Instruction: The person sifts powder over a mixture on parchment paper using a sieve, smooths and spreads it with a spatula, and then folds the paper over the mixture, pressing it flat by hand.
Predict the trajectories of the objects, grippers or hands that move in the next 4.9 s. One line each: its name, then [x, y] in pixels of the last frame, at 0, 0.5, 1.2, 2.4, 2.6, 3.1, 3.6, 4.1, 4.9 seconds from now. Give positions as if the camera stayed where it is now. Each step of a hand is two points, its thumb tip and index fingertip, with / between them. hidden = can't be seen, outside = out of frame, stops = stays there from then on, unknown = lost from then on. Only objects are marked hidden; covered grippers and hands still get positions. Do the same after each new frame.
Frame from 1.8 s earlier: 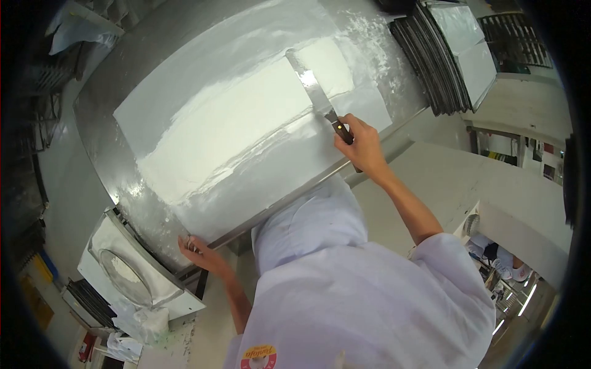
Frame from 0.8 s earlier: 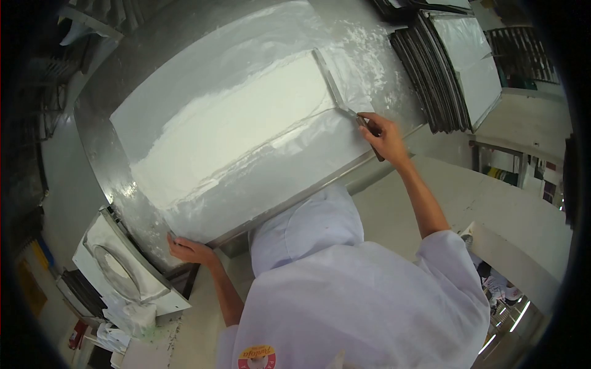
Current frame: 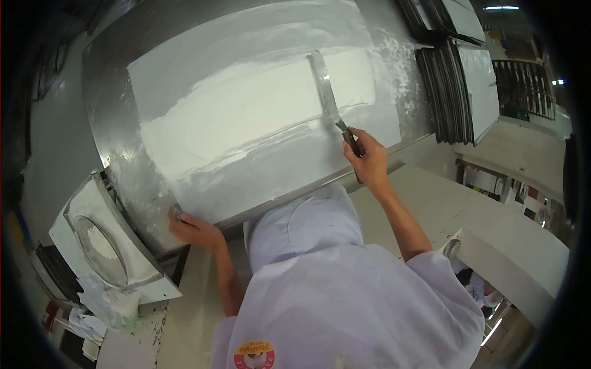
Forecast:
metal spatula with wooden handle: [332, 113] [273, 132] [203, 169] [186, 170] [201, 167] [267, 142] [224, 159] [173, 181] [224, 159]
left hand: [180, 215]/[170, 209] [179, 219]/[170, 211] [167, 225]/[153, 216] [167, 225]/[155, 214] [168, 224]/[154, 214] [168, 222]/[155, 214] [167, 222]/[154, 215] [163, 224]/[153, 215] [163, 224]/[154, 215]
right hand: [345, 144]/[350, 130] [290, 166]/[294, 149] [217, 201]/[221, 186] [199, 201]/[198, 196] [211, 197]/[214, 192] [275, 171]/[280, 162] [235, 192]/[239, 182] [183, 212]/[180, 206] [229, 189]/[235, 182]

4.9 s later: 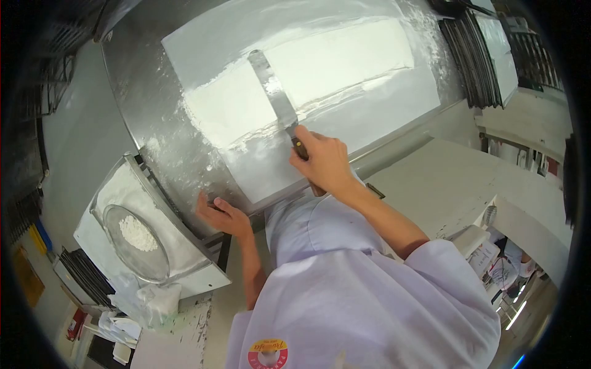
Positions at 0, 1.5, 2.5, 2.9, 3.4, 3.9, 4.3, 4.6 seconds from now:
metal spatula with wooden handle: [287, 118] [420, 72] [374, 79] [337, 95] [287, 122] [237, 147] [286, 118] [326, 101]
right hand: [294, 150]/[301, 140] [434, 88]/[434, 84] [391, 105]/[395, 96] [355, 125]/[361, 115] [300, 154]/[307, 144] [249, 179]/[249, 174] [295, 148]/[299, 138] [335, 129]/[345, 121]

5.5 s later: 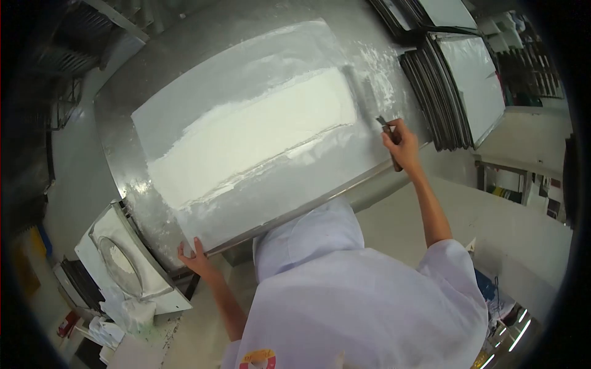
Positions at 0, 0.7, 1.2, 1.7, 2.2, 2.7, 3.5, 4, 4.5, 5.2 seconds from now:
metal spatula with wooden handle: [379, 115] [392, 111] stops
white parchment paper sheet: [256, 132] [253, 135] [246, 127] [246, 120] [247, 124] [247, 123] [244, 119] [237, 121] stops
left hand: [195, 239]/[183, 242] [208, 237]/[214, 239] [169, 188]/[174, 186] [166, 165]/[170, 167] [167, 161]/[173, 164] [249, 181]/[239, 151] [233, 183]/[208, 150] [226, 191]/[199, 159] [234, 182]/[211, 149] [270, 164]/[254, 132]
right hand: [383, 135]/[389, 127] [354, 180]/[348, 159] [321, 101]/[322, 103] [314, 82]/[318, 82] [315, 84]/[317, 81] [274, 155]/[256, 132] [300, 148]/[291, 101] [294, 154]/[284, 111] [282, 154]/[268, 114] [244, 51]/[235, 42]

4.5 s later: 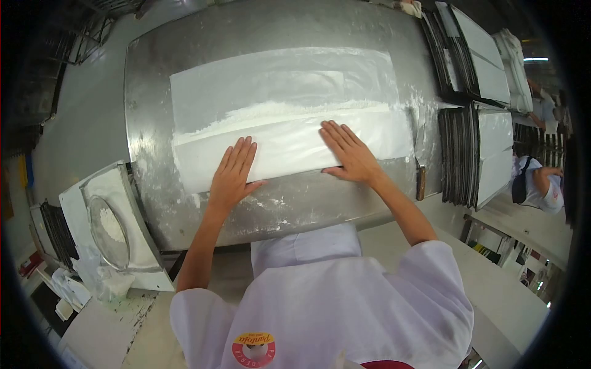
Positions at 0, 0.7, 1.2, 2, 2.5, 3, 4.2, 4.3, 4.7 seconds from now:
white parchment paper sheet: [288, 124] [284, 120] [281, 133] [302, 140] [308, 139] [300, 141] stops
left hand: [266, 183]/[254, 144] [307, 176]/[304, 142] [306, 178]/[303, 144] [289, 180]/[297, 144] [283, 177]/[294, 148] [276, 174]/[291, 148] [342, 168]/[356, 140] [326, 169]/[342, 144] [271, 180]/[276, 154]
right hand: [323, 171]/[323, 129] [313, 56]/[307, 44] [333, 84]/[311, 73] [334, 172]/[321, 154] [332, 177]/[323, 159] [312, 177]/[299, 142] unknown

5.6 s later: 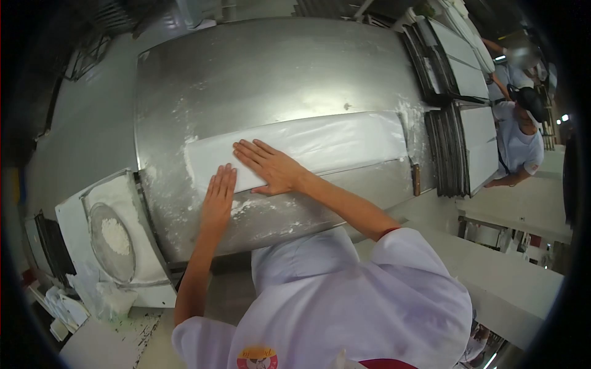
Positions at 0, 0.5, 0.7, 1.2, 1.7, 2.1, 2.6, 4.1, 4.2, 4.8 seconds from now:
left hand: [226, 195]/[233, 169] [222, 195]/[234, 169] [223, 195]/[234, 169] [358, 171]/[358, 139] [297, 182]/[294, 149] [243, 193]/[237, 164] [236, 194]/[234, 166] [340, 173]/[342, 141] [323, 173]/[324, 141] [241, 191]/[229, 162]
right hand: [253, 192]/[240, 150] [339, 169]/[341, 124] [355, 166]/[362, 122] [363, 164]/[375, 121] [364, 164]/[375, 121] [362, 164]/[373, 121] [254, 197]/[235, 151] [369, 167]/[379, 126] [369, 165]/[380, 125] [365, 168]/[374, 124]

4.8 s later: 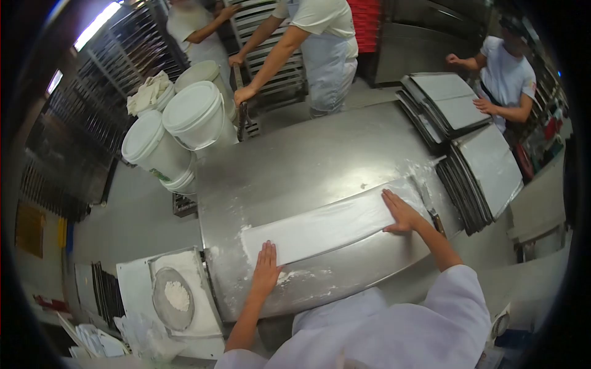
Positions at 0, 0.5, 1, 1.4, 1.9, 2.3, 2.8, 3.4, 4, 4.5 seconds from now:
left hand: [285, 267]/[273, 245] [279, 266]/[267, 246] [278, 267]/[264, 249] [281, 267]/[268, 246] [357, 246]/[352, 220] [298, 265]/[285, 243] [282, 268]/[267, 248] [282, 269]/[268, 248] [366, 243]/[360, 213] [302, 263]/[287, 239]
right hand: [384, 233]/[383, 194] [278, 271]/[264, 243] [344, 251]/[330, 218] [383, 234]/[375, 200] [386, 236]/[379, 199] [386, 236]/[378, 199] [294, 267]/[277, 240] [368, 242]/[352, 218] [385, 234]/[376, 207] [382, 233]/[374, 208]

